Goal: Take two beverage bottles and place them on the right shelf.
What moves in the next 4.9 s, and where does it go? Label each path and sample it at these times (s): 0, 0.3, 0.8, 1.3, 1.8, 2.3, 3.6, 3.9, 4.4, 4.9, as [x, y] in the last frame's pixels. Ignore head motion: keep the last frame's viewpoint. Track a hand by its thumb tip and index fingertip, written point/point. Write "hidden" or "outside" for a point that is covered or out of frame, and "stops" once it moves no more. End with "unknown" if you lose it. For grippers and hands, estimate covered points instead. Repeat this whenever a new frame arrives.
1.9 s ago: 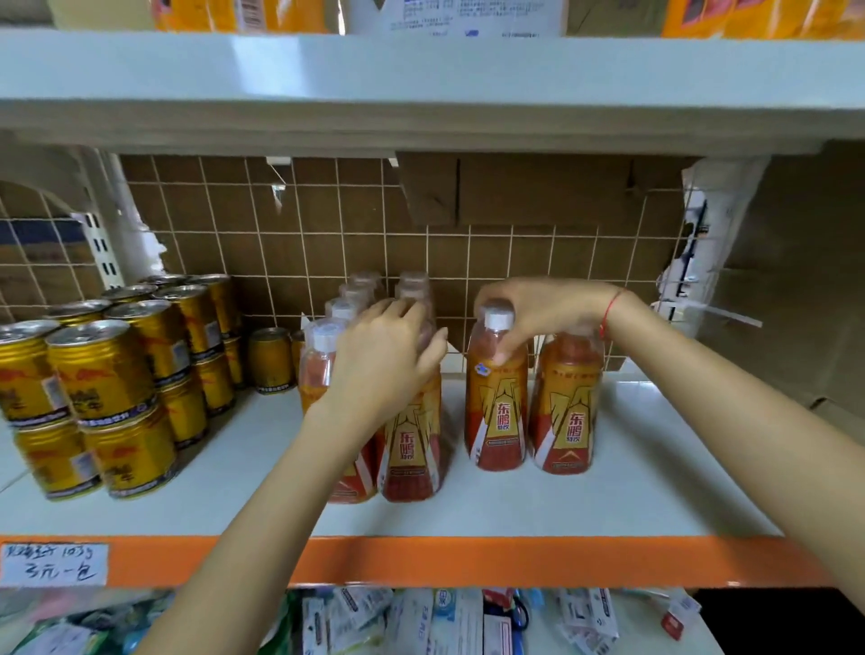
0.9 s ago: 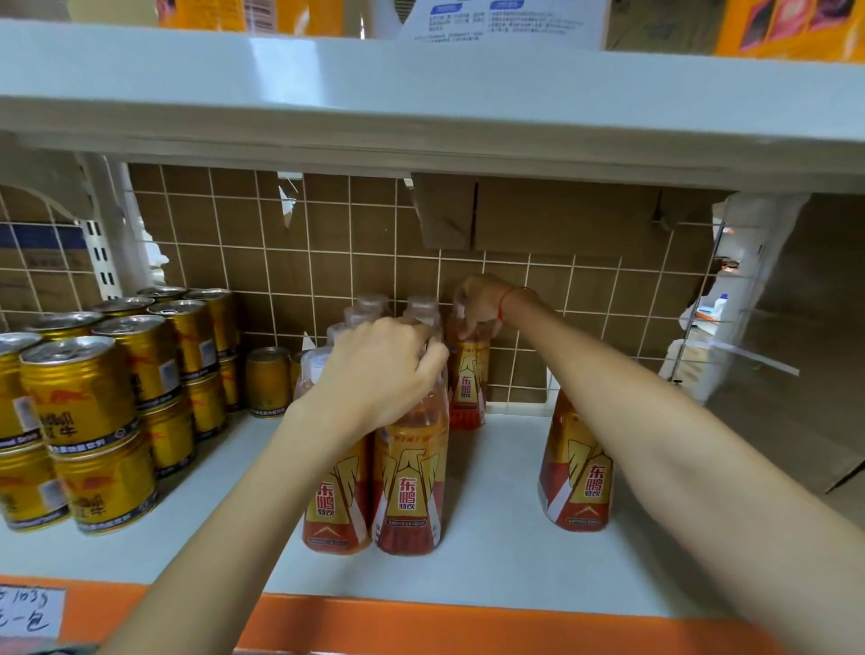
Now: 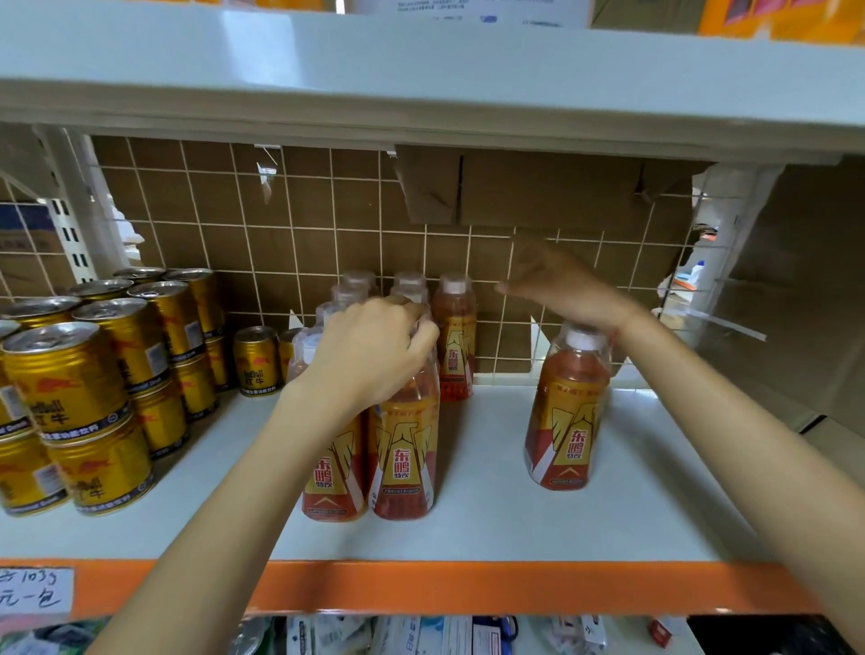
orange-red drink bottle with white cap: [568, 409] [570, 407] [536, 379] [515, 352] [504, 341] stops
left hand: [429, 308]/[418, 330] [436, 304]/[427, 315] [443, 333]/[437, 314] [438, 338]/[435, 319] [437, 338]/[436, 314] [438, 335]/[438, 314] [442, 345]/[427, 309] [432, 384]/[413, 317] [407, 456]/[378, 367] [47, 561]/[11, 431]
right hand: [492, 283]/[507, 251] [546, 422]/[599, 358] [503, 421]/[546, 374] [489, 399]/[525, 354] [476, 386]/[514, 342] [474, 385]/[510, 341] [491, 385]/[506, 356] [486, 410]/[499, 367] [485, 461]/[498, 370] [190, 533]/[223, 388]

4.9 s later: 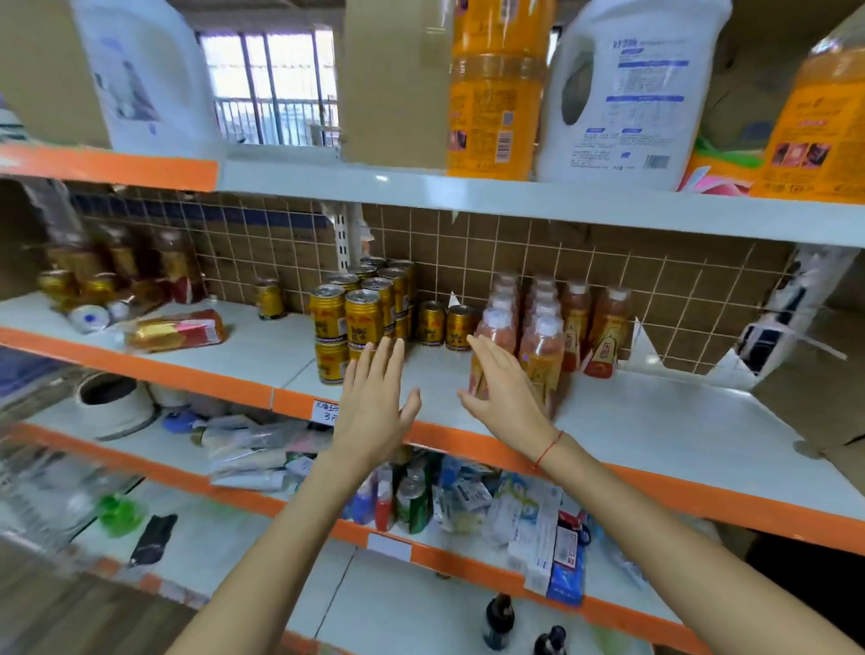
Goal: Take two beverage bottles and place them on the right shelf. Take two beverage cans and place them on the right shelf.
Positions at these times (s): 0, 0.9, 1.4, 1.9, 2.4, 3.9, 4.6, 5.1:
left hand: [418, 380]/[398, 334] [179, 372]/[160, 330] [148, 352]/[122, 316] [40, 331]/[17, 295] outside outside [6, 275]/outside [30, 282]/[28, 261]
right hand: [457, 385]/[470, 330] [243, 363]/[262, 310] [206, 345]/[220, 299] [111, 328]/[127, 285] [62, 330]/[84, 290] [81, 283]/[100, 259] [94, 276]/[111, 259] [84, 272]/[101, 254]

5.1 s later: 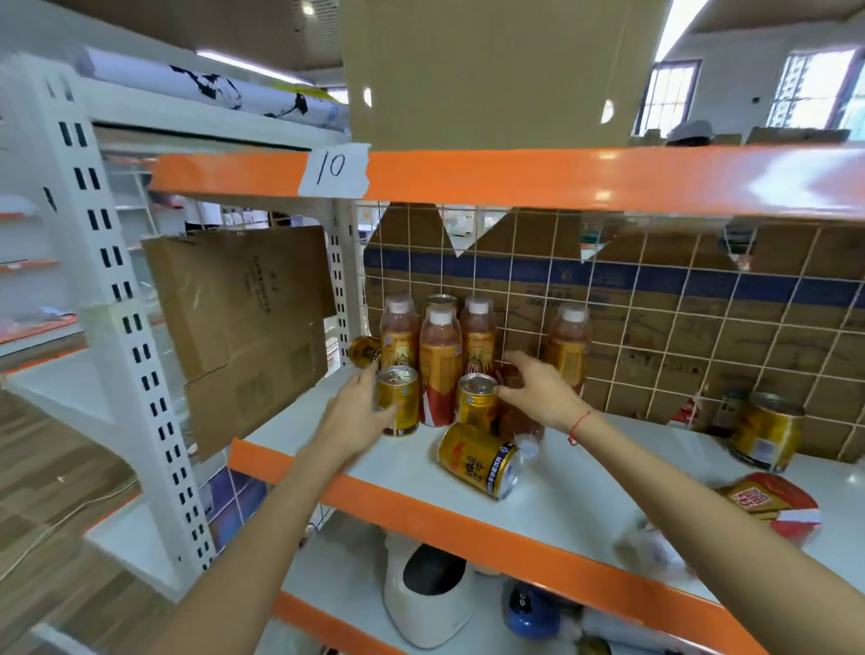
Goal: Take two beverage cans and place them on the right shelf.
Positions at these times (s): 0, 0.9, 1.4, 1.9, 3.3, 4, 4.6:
gold Red Bull can: [397, 400] [390, 406] [398, 412] [403, 412] [485, 468] [620, 653] outside
gold Red Bull can: [477, 401] [475, 403] [476, 404] [474, 402] [578, 468] outside hidden
left hand: [402, 400]/[384, 361] [392, 406]/[392, 376] [414, 404]/[411, 372] [424, 424]/[407, 370] [517, 489]/[486, 401] outside/[639, 548] outside
right hand: [494, 387]/[500, 350] [453, 395]/[479, 387] [446, 390]/[479, 375] [453, 418]/[471, 368] [559, 477]/[578, 404] outside/[816, 621] unknown

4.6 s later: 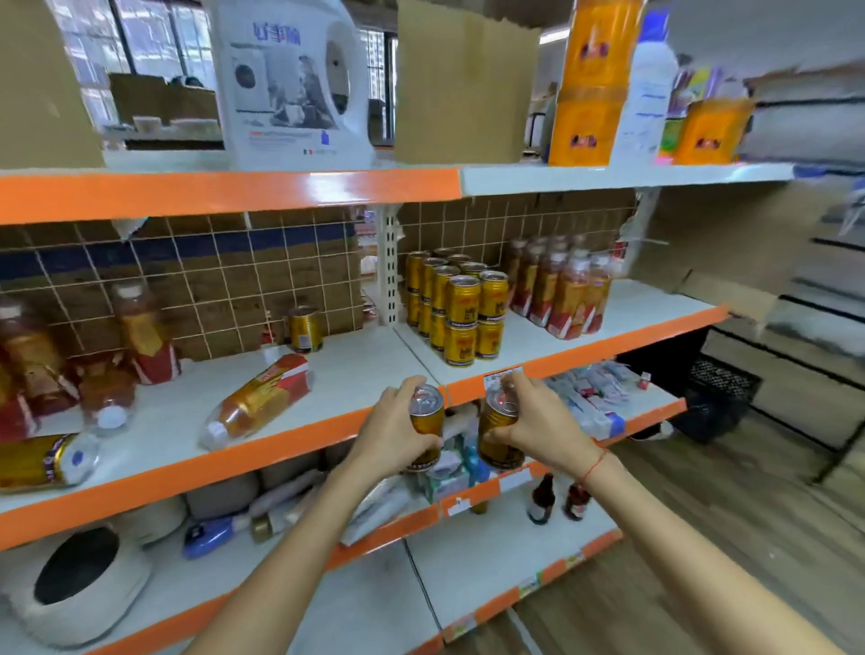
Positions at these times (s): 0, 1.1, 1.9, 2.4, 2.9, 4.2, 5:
gold Red Bull can: [424, 428] [604, 334] [540, 293] [514, 274] [490, 268] [475, 265] [475, 267]
gold Red Bull can: [501, 428] [666, 352] [581, 300] [548, 274] [526, 270] [507, 261] [501, 263]
left hand: [445, 438]/[426, 376] [621, 341]/[612, 303] [555, 299]/[531, 266] [529, 276]/[506, 250] [503, 270]/[486, 246] [483, 268]/[473, 243] [481, 259]/[469, 249]
right hand: [484, 431]/[499, 379] [661, 352]/[666, 321] [577, 306]/[569, 277] [547, 277]/[536, 252] [522, 271]/[519, 252] [506, 262]/[501, 250] [497, 258]/[494, 249]

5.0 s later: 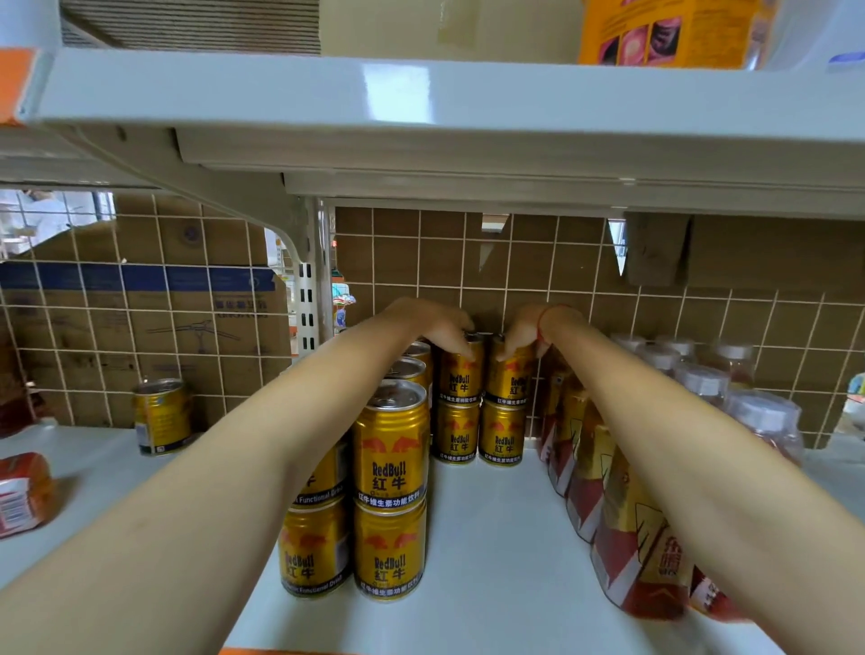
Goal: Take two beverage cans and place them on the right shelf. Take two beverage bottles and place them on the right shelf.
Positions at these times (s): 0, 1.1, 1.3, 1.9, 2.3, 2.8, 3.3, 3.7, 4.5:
left hand: [472, 358]/[468, 339] [473, 344]/[464, 340] [473, 346]/[463, 343] [453, 346]/[455, 337] [464, 341]/[454, 340] [429, 362]/[419, 318] [350, 437]/[333, 387] outside unknown
right hand: [495, 361]/[508, 344] [494, 349]/[512, 334] [491, 352]/[509, 340] [492, 349]/[513, 352] [491, 347]/[498, 354] [467, 396]/[479, 331] [438, 448]/[446, 370] outside/[275, 524] outside

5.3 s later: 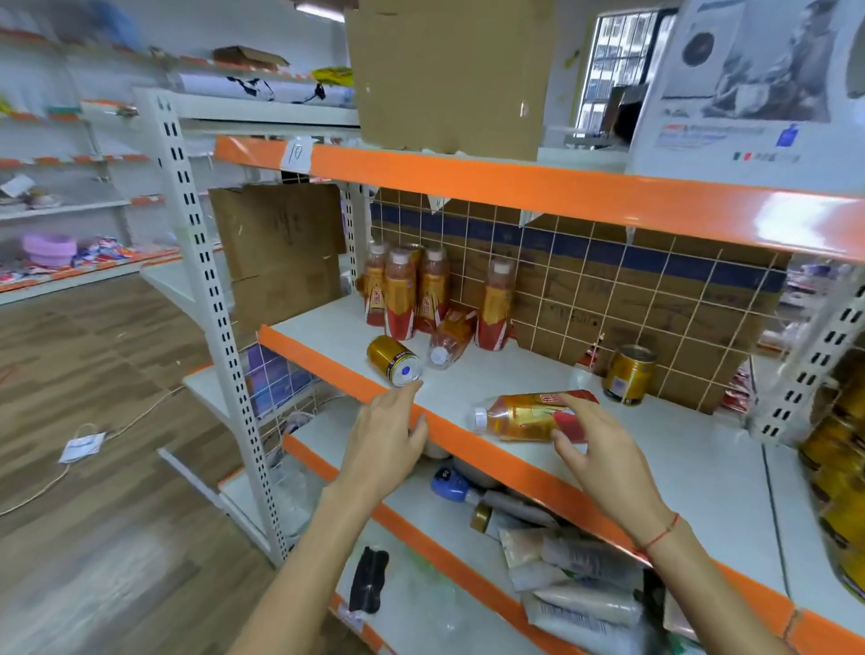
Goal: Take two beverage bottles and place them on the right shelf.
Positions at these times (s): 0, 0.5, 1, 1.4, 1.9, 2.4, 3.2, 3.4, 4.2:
left hand: [423, 408]/[419, 370] [384, 356]/[387, 334] [372, 329]/[375, 304] [381, 317]/[381, 298] [406, 307]/[390, 285] [419, 294]/[389, 264] [414, 295]/[394, 261] [410, 295]/[392, 259] [406, 296]/[400, 264]
right hand: [557, 435]/[557, 397] [519, 396]/[526, 364] [486, 364]/[500, 336] [487, 339]/[508, 333] [500, 323]/[491, 326] [472, 298]/[512, 285] [478, 306]/[497, 292] [477, 307]/[501, 289] [486, 322]/[490, 308]

